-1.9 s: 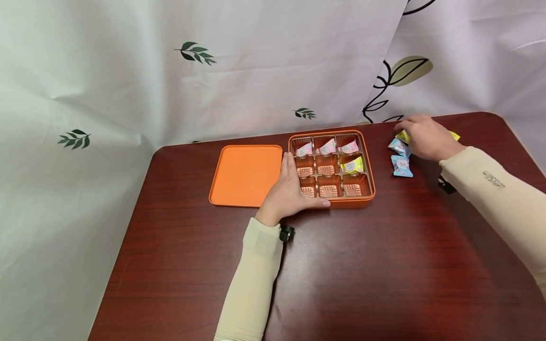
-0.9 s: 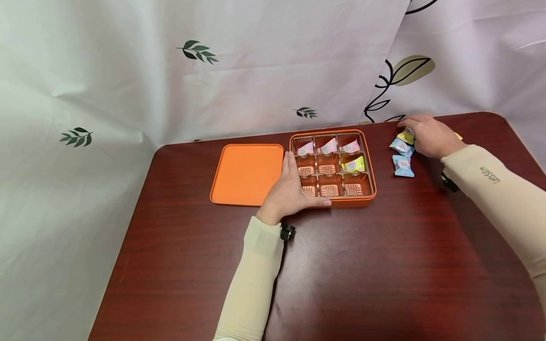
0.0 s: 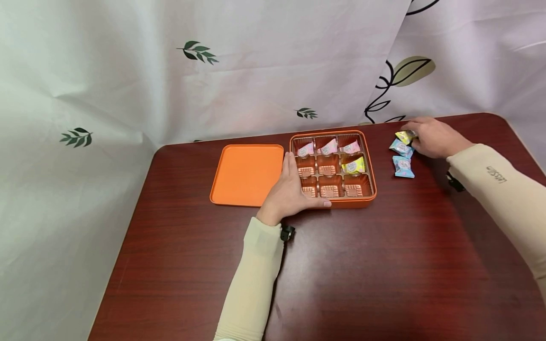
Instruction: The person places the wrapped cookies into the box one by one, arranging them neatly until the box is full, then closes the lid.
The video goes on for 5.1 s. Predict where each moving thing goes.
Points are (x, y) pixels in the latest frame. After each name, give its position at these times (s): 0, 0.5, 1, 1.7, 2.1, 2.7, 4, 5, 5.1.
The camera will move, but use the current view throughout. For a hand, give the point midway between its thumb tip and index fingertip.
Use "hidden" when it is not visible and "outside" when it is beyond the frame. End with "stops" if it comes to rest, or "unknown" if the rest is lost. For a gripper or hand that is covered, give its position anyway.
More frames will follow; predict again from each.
yellow wrapped cookie: (406, 137) (404, 134) (403, 133) (400, 131) (398, 131) (393, 132) (381, 142) (364, 147) (363, 148)
right hand: (411, 132) (409, 131) (408, 130) (405, 130) (400, 130) (396, 132) (383, 141) (366, 147) (364, 148)

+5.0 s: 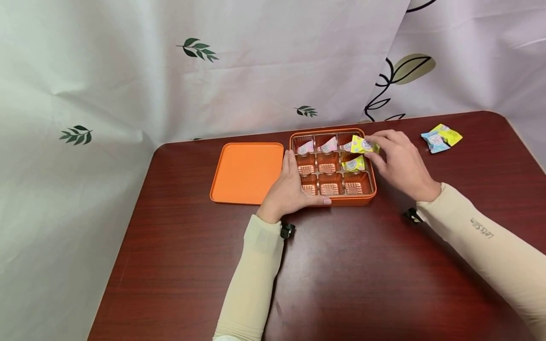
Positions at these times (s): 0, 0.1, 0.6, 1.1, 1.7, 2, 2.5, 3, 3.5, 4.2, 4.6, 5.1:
yellow wrapped cookie: (364, 145) (363, 146) (352, 152) (344, 160) (339, 161) (336, 162) (333, 163) (330, 165) (329, 165) (327, 166) (329, 166) (331, 165)
right hand: (366, 145) (364, 146) (354, 152) (344, 157) (337, 160) (336, 160) (332, 162) (331, 163) (327, 164) (324, 164) (325, 164) (332, 161)

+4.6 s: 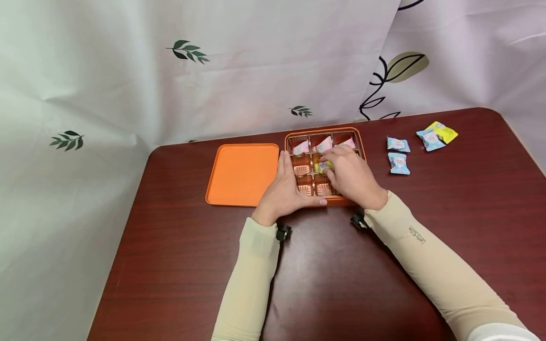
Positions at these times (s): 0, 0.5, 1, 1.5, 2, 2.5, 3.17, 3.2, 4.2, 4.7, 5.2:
right hand: (320, 165) (327, 161) (347, 145) (373, 134) (401, 124) (432, 124) (447, 121) (447, 121) (449, 131) (453, 129) (459, 122)

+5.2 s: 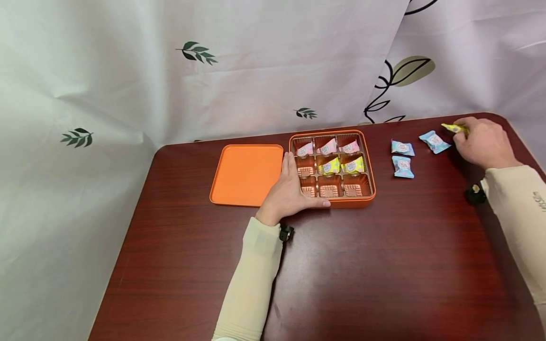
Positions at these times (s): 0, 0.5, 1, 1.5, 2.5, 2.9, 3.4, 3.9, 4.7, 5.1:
yellow wrapped cookie: (455, 129) (451, 125) (445, 123) (440, 121) (411, 123) (401, 127) (384, 134) (374, 138) (353, 152) (348, 153)
right hand: (464, 126) (462, 119) (458, 115) (451, 116) (418, 119) (405, 124) (388, 133) (376, 136) (354, 150) (348, 153)

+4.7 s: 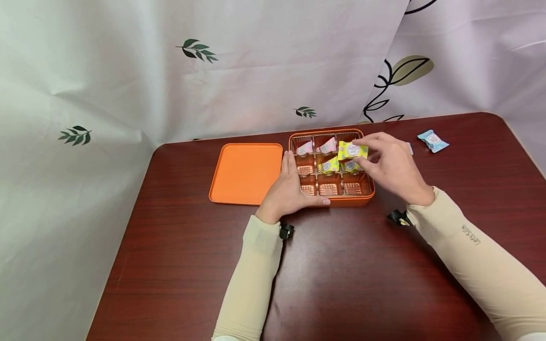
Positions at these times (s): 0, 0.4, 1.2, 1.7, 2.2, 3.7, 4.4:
yellow wrapped cookie: (353, 151) (348, 152) (326, 161) (320, 162) (313, 162) (304, 167) (306, 167)
right hand: (354, 149) (348, 151) (326, 161) (317, 160) (308, 160) (299, 164) (300, 164)

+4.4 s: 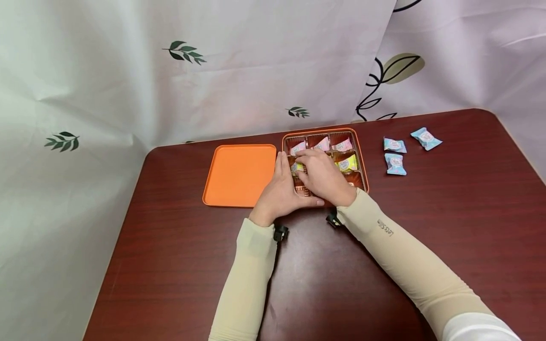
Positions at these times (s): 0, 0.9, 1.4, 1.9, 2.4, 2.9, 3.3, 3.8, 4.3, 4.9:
right hand: (292, 165) (296, 160) (310, 150) (335, 135) (353, 129) (368, 136) (387, 134) (405, 133) (422, 134) (431, 136)

